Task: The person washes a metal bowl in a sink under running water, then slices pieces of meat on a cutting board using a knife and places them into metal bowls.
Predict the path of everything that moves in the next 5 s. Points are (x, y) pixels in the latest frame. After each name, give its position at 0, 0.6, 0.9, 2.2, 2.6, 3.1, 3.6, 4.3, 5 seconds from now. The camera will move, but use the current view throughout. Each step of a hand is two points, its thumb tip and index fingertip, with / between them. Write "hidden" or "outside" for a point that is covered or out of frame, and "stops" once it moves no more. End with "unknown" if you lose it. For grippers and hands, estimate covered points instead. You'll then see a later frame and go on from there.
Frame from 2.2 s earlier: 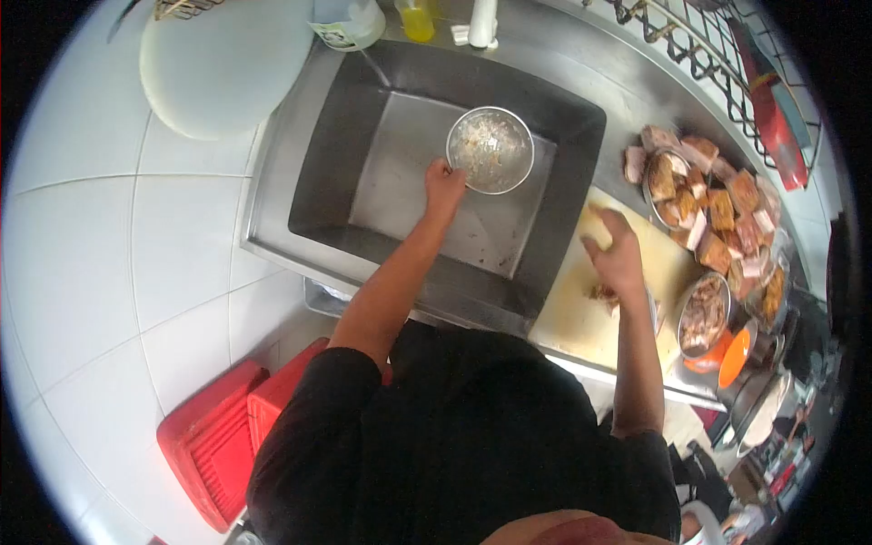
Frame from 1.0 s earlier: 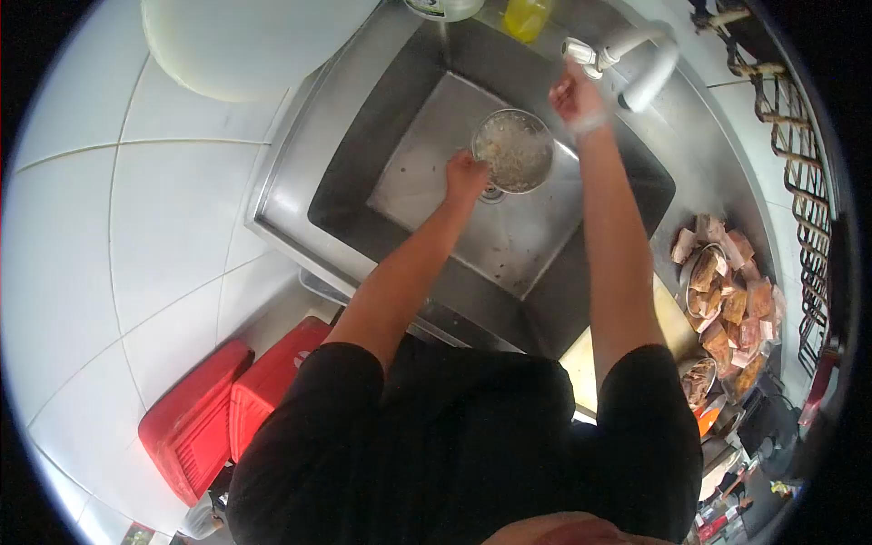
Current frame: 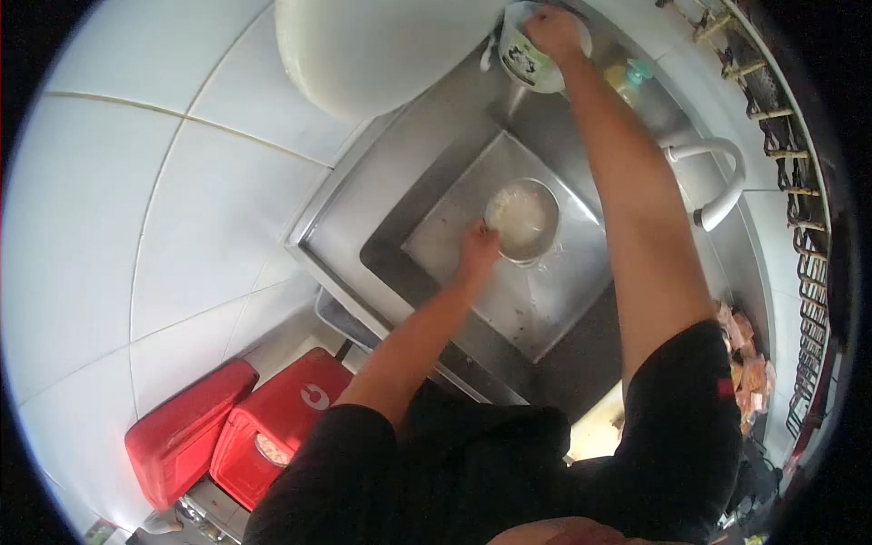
small steel bowl: (522, 219) (562, 198) (585, 198) (582, 218) (591, 234) (594, 219) (581, 231) (572, 220) (555, 219)
blue-gray sponge: hidden (572, 177) (546, 194) (553, 231) (569, 251) (606, 239) (553, 246) (609, 219) (536, 231)
left hand: (496, 231)/(497, 233) (539, 210)/(540, 212) (558, 212)/(558, 215) (548, 229)/(546, 233) (562, 235)/(557, 238) (561, 222)/(557, 223) (548, 227)/(546, 231) (544, 221)/(543, 218) (525, 223)/(526, 216)
right hand: (531, 21)/(535, 18) (572, 184)/(586, 182) (550, 204)/(560, 193) (556, 236)/(559, 232) (577, 251)/(574, 247) (615, 214)/(626, 201) (565, 246)/(576, 235) (597, 224)/(615, 200) (541, 237)/(550, 222)

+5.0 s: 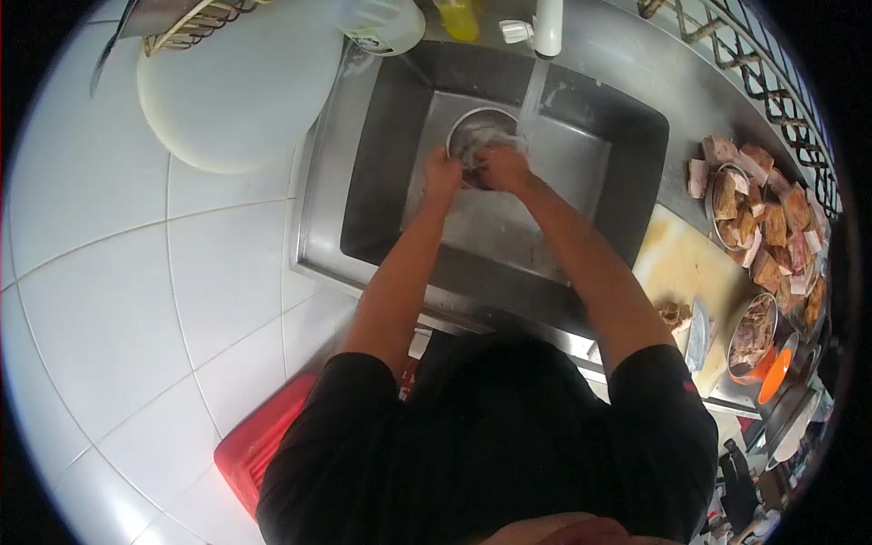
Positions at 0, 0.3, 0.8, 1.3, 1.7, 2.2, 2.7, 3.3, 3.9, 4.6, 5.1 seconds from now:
small steel bowl: (484, 142) (484, 140) (491, 143) (487, 149) (483, 145) (496, 164) (474, 150) (480, 165) (479, 164) (508, 153) (551, 117)
blue-gray sponge: (473, 161) (469, 164) (461, 144) (475, 166) (453, 149) (485, 144) (457, 167) (479, 154) (465, 131) (539, 168) (532, 123)
left hand: (456, 159)/(458, 153) (457, 159)/(460, 153) (457, 163)/(458, 162) (457, 160)/(461, 159) (451, 167)/(455, 162) (463, 174)/(464, 169) (446, 167)/(449, 163) (450, 147)/(451, 152) (455, 134)/(466, 134) (483, 116)/(485, 119) (527, 91)/(526, 101)
right hand: (479, 164)/(482, 147) (475, 167)/(472, 150) (462, 162)/(459, 140) (479, 175)/(482, 162) (459, 159)/(456, 143) (479, 152)/(484, 139) (463, 170)/(454, 160) (484, 179)/(480, 152) (467, 139)/(471, 117) (549, 140)/(538, 144) (521, 137)/(525, 125)

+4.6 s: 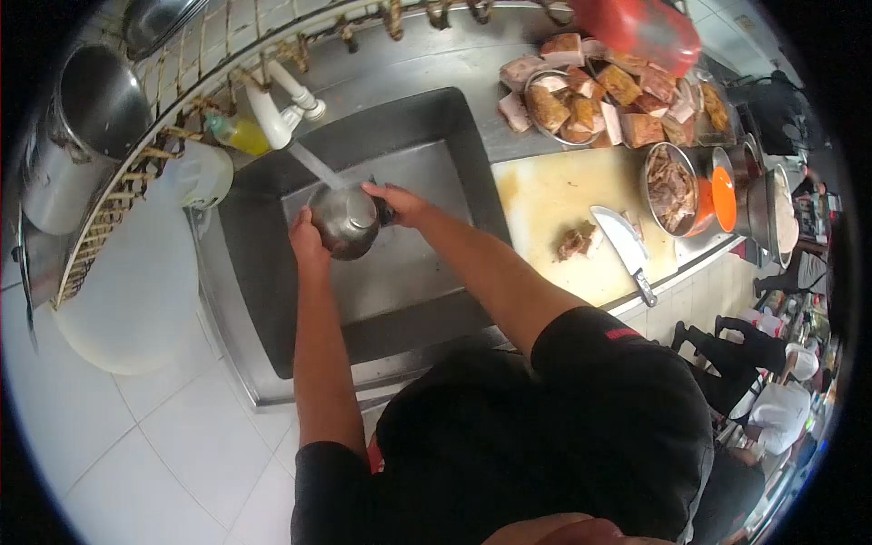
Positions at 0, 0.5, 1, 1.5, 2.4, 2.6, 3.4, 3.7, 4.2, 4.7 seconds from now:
small steel bowl: (343, 221) (356, 167) (348, 214) (359, 222) (308, 272) (318, 256) (342, 205) (328, 198) (282, 269) (291, 320)
blue-gray sponge: (383, 211) (349, 181) (336, 227) (331, 228) (182, 176) (182, 176) (182, 176) hidden hidden hidden
left hand: (304, 207)/(311, 206) (322, 162)/(333, 167) (314, 215)/(325, 215) (339, 238)/(334, 227) (299, 282)/(280, 254) (311, 261)/(299, 230) (341, 184)/(337, 170) (313, 197)/(314, 168) (284, 282)/(278, 255) (284, 331)/(273, 308)
right hand: (365, 186)/(364, 195) (337, 204)/(337, 191) (316, 215)/(316, 215) (335, 243)/(331, 221) (221, 168)/(221, 162) (310, 158)/(298, 166) (310, 193)/(303, 195) (284, 133)/(273, 118) (275, 124)/(276, 117) (344, 206)/(346, 175)

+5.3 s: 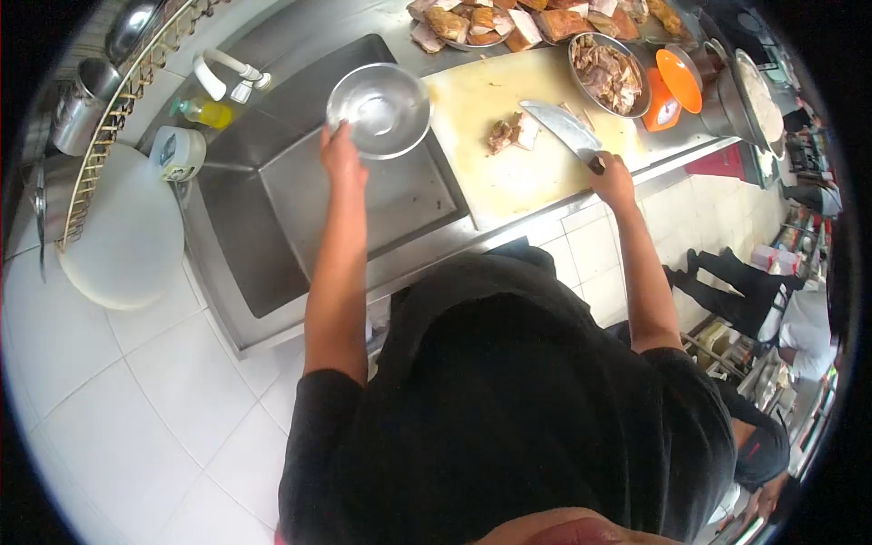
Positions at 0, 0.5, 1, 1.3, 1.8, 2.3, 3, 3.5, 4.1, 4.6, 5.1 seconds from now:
small steel bowl: (380, 110) (466, 77) stops
large kitchen knife: (567, 134) (606, 143) (568, 161) (573, 167) (577, 99) (575, 151) (570, 147) (562, 140) (543, 131) stops
handful of meat chunks: (512, 134) (512, 134) (515, 130) (512, 128) (473, 68) (465, 84) stops
small meat scrap: hidden hidden hidden hidden (591, 151) (572, 148) (534, 77) hidden hidden hidden hidden
narrow browned pork piece: hidden hidden hidden hidden hidden hidden hidden (485, 16) (468, 9) (393, 67) (411, 70)
fatty pork block: hidden (525, 29) (525, 29) (525, 29) (525, 29) (525, 29) (525, 29) (525, 29) (523, 26) (523, 25) (575, 3)
left hand: (342, 122)/(334, 118) (435, 116)/(401, 112) (532, 142)/(512, 111) (531, 138)/(509, 112) (505, 81)/(473, 52) (545, 156)/(546, 127) (491, 82)/(482, 61) (505, 29)/(487, 8) (464, 8)/outside (386, 73)/(382, 63) (408, 74)/(402, 65)
right hand: (596, 172)/(600, 155) (620, 172)/(610, 172) (587, 187)/(583, 192) (591, 193)/(585, 195) (608, 136)/(603, 137) (601, 187)/(598, 184) (596, 178)/(594, 178) (595, 177)/(592, 164) (516, 40)/(540, 25) (515, 31)/(537, 21) (589, 4)/outside

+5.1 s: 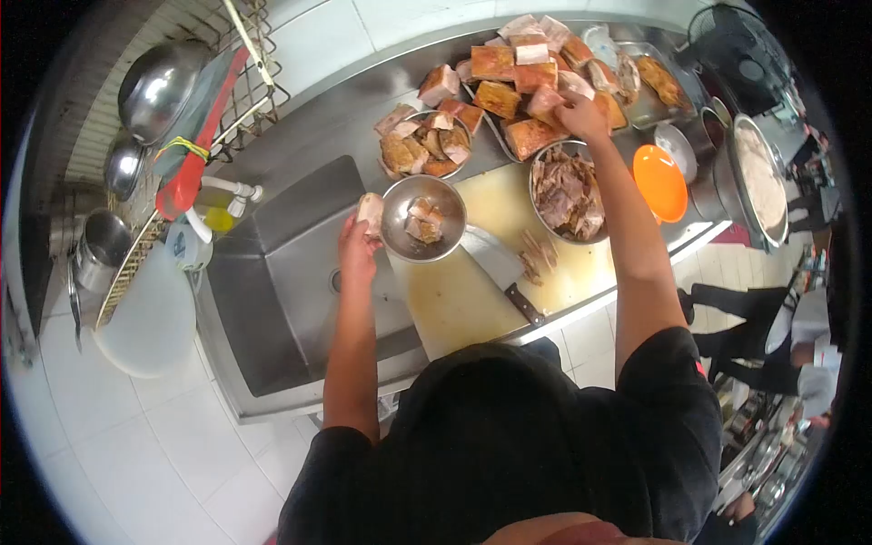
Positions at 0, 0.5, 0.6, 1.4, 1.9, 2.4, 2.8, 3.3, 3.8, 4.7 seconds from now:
narrow browned pork piece: (369, 214) (366, 234) (365, 240) (364, 243) (366, 224) (364, 271) (364, 253) (386, 255) (431, 278) (431, 281)
fatty pork block: (548, 104) (574, 90) (574, 90) (574, 90) (574, 90) (574, 90) hidden hidden hidden hidden
reddish pork chunk: (462, 114) (454, 108) (454, 107) (487, 87) (465, 72) stops
brown-skinned pork block: (439, 84) (439, 84) (439, 84) (439, 84) (439, 84) (426, 88) (543, 65) (565, 79) stops
flat pinkish pork slab: (395, 120) (395, 120) (395, 120) (395, 120) (395, 120) (395, 120) (395, 120) (395, 120) (395, 120) (577, 48)
left hand: (364, 222)/(362, 206) (360, 241)/(358, 228) (360, 246)/(357, 233) (359, 250)/(359, 237) (362, 231)/(356, 219) (361, 273)/(353, 261) (360, 263)/(352, 248) (382, 270)/(374, 248) (423, 293)/(424, 270) (367, 289)/(363, 273)
right hand: (557, 108)/(558, 95) (472, 127)/(461, 111) (462, 123)/(453, 108) (491, 101)/(493, 66) (466, 98)/(452, 79) (433, 94)/(419, 79) (535, 66)/(550, 44) (560, 86)/(576, 63) (380, 112)/(397, 87) (568, 21)/(582, 40)

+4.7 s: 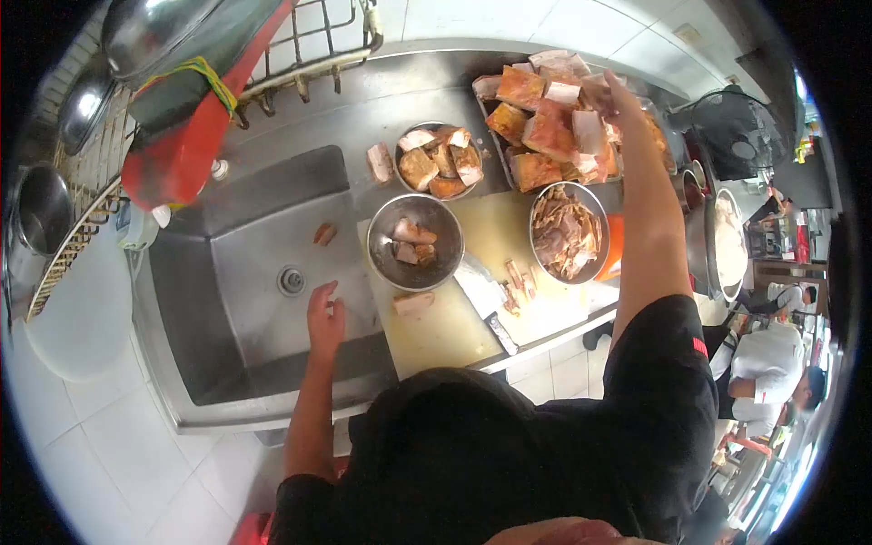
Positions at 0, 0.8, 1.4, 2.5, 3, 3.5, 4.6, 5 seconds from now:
large kitchen knife: (481, 294) (481, 294) (482, 290) (481, 291) (504, 303) (525, 321) (476, 331) (453, 356)
narrow browned pork piece: (413, 304) (413, 304) (413, 304) (413, 304) (413, 304) (433, 310) (436, 341) (439, 341)
small pale pork piece: (326, 234) (326, 234) hidden (321, 272) (445, 324) (486, 301) stops
left hand: (338, 301)/(335, 283) (324, 267)/(317, 258) (326, 240)/(321, 228) (317, 281)/(312, 270) (436, 329)/(431, 310) (441, 324)/(443, 308) (429, 354)/(428, 344) (434, 354)/(429, 343)
right hand: (605, 71)/(606, 89) (495, 346)/(505, 325) (493, 335)/(507, 324) (495, 335)/(509, 321) (512, 356)/(513, 340) (544, 366)/(546, 343) (498, 358)/(502, 351) (488, 385)/(485, 373)

